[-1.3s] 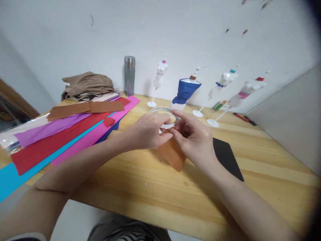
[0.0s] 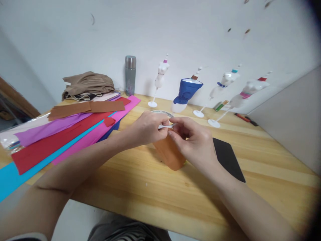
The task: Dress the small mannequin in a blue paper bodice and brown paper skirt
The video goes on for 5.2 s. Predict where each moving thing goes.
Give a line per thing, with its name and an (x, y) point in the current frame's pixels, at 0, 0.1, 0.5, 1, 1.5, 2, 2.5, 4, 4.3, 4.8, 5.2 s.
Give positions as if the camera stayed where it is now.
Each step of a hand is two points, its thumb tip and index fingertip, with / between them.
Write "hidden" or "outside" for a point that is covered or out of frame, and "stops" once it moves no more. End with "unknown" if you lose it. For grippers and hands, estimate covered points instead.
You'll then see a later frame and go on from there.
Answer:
left hand: (162, 127)/(163, 132) (162, 127)/(164, 132) (160, 125)/(160, 130) (157, 124)/(157, 129) (156, 127)/(156, 130) (155, 125)/(157, 131) (157, 126)/(154, 133) (155, 125)/(155, 131) (156, 127)/(155, 133) (159, 126)/(155, 134) (160, 130)/(159, 137)
right hand: (171, 130)/(167, 122) (172, 130)/(167, 124) (169, 129)/(174, 126) (169, 133)/(173, 135) (170, 130)/(173, 134) (166, 132)/(170, 136) (167, 133)/(167, 137) (166, 133)/(170, 137) (165, 133)/(169, 138) (168, 131)/(173, 139) (168, 133)/(164, 132)

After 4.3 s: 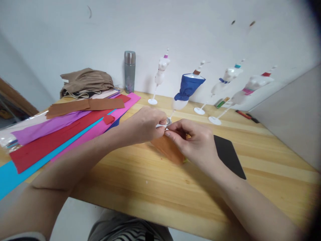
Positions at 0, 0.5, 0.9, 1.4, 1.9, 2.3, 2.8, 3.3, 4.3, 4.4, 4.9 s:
white tape roll: (164, 123) (164, 123) (164, 121) (160, 120) (163, 117) (162, 116) (158, 111) (162, 115) (161, 114) (162, 114) (161, 117)
left hand: (157, 125)/(155, 131) (160, 123)/(155, 131) (160, 127)/(159, 135) (162, 121)/(163, 125) (160, 125)/(155, 130) (160, 123)/(154, 127) (157, 122)/(157, 128) (158, 120)/(155, 126) (161, 120)/(156, 127) (162, 119)/(157, 126) (161, 121)/(159, 127)
right hand: (166, 130)/(170, 136) (169, 129)/(174, 136) (169, 131)/(164, 130) (167, 128)/(169, 131) (167, 128)/(168, 126) (169, 129)/(165, 122) (169, 131)/(164, 116) (171, 125)/(175, 128) (169, 128)/(171, 132) (171, 127)/(173, 132) (167, 127)/(172, 131)

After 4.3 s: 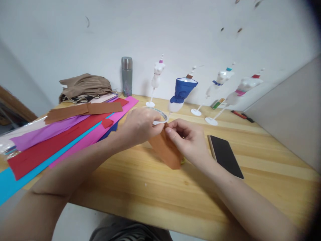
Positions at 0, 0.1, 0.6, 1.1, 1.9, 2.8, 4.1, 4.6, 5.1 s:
brown paper skirt piece: (166, 148) (167, 147) (168, 147) (169, 149) (170, 140) (164, 141) (166, 145) (165, 147) (167, 148)
white tape roll: (157, 117) (158, 117) (158, 120) (160, 121) (160, 111) (158, 116) (159, 120) stops
left hand: (157, 122)/(153, 130) (159, 122)/(154, 129) (158, 124)/(156, 129) (158, 125)/(156, 130) (160, 98)/(153, 103) (156, 115)/(151, 115) (158, 128)/(146, 131) (156, 128)/(145, 130) (155, 130)/(146, 135)
right hand: (166, 130)/(168, 134) (168, 129)/(169, 134) (163, 129)/(169, 133) (163, 128)/(172, 132) (171, 122)/(174, 124) (166, 127)/(169, 127) (166, 128)/(174, 127) (164, 132)/(170, 134) (164, 130)/(169, 134)

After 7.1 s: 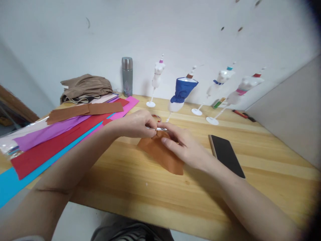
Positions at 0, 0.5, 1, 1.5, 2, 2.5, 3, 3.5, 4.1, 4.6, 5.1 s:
brown paper skirt piece: (161, 151) (160, 155) (163, 148) (164, 150) (164, 148) (165, 149) (166, 149) (167, 146) (163, 127) (165, 126) (153, 127)
white tape roll: (159, 128) (159, 130) (156, 125) (155, 126) (153, 122) (154, 122) (154, 123) (155, 126) (136, 123) (139, 126) (136, 122)
left hand: (151, 133)/(144, 135) (146, 135)/(144, 138) (147, 132)/(140, 131) (150, 133)/(142, 133) (151, 130)/(144, 133) (151, 130)/(144, 131) (150, 131)/(144, 132) (149, 134)/(141, 136) (150, 121)/(138, 126) (152, 123)/(142, 129) (149, 120)/(140, 125)
right hand: (162, 139)/(152, 128) (162, 146)/(152, 120) (161, 133)/(166, 134) (161, 134)/(165, 137) (160, 132)/(167, 137) (160, 133)/(164, 137) (160, 133)/(167, 138) (165, 138)/(173, 137) (157, 138)/(146, 138) (167, 135)/(156, 134) (156, 136)/(145, 137)

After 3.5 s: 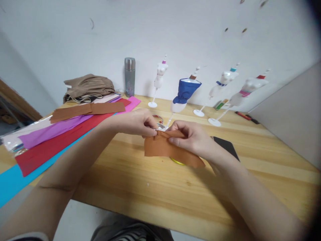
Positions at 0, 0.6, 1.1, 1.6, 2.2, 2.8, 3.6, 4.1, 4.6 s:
brown paper skirt piece: (170, 147) (165, 128) (168, 126) (156, 127) (144, 121) (138, 118) (149, 135) (148, 130) (154, 132)
white tape roll: (157, 126) (139, 123) (142, 125) (139, 122) hidden hidden (147, 116) (144, 115) (142, 112)
small mannequin with blue bodice: (185, 94) (185, 94) (185, 94) (185, 94) (185, 94) (167, 93) (158, 90) stops
left hand: (152, 134)/(143, 136) (152, 121)/(140, 126) (154, 123)/(145, 129) (151, 120)/(142, 125) (137, 112)/(131, 117) (129, 108)/(123, 112) (143, 125)/(134, 129) (138, 124)/(128, 124) (135, 120)/(127, 117)
right hand: (167, 139)/(176, 138) (159, 138)/(149, 138) (169, 135)/(158, 134) (158, 136)/(147, 137) (168, 130)/(174, 131) (151, 119)/(151, 124) (164, 106)/(157, 116) (153, 117)/(160, 123) (153, 125)/(157, 126)

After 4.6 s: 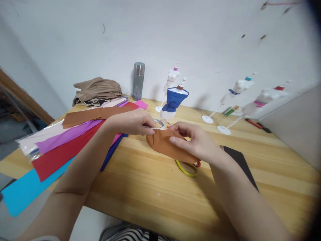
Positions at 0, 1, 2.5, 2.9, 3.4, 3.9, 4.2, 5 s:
brown paper skirt piece: (169, 145) (170, 150) (168, 149) stops
left hand: (150, 132)/(142, 130) (151, 134)/(146, 137) (152, 134)/(146, 134) (151, 134)/(146, 136) (151, 133)/(146, 136) (152, 134)/(148, 136) (151, 131)/(146, 134) (152, 130)/(147, 133)
right hand: (168, 139)/(171, 138) (164, 136)/(168, 145) (162, 133)/(169, 141) (161, 134)/(170, 143) (160, 136)/(165, 142) (158, 134)/(168, 143) (159, 135)/(167, 143) (159, 133)/(161, 137)

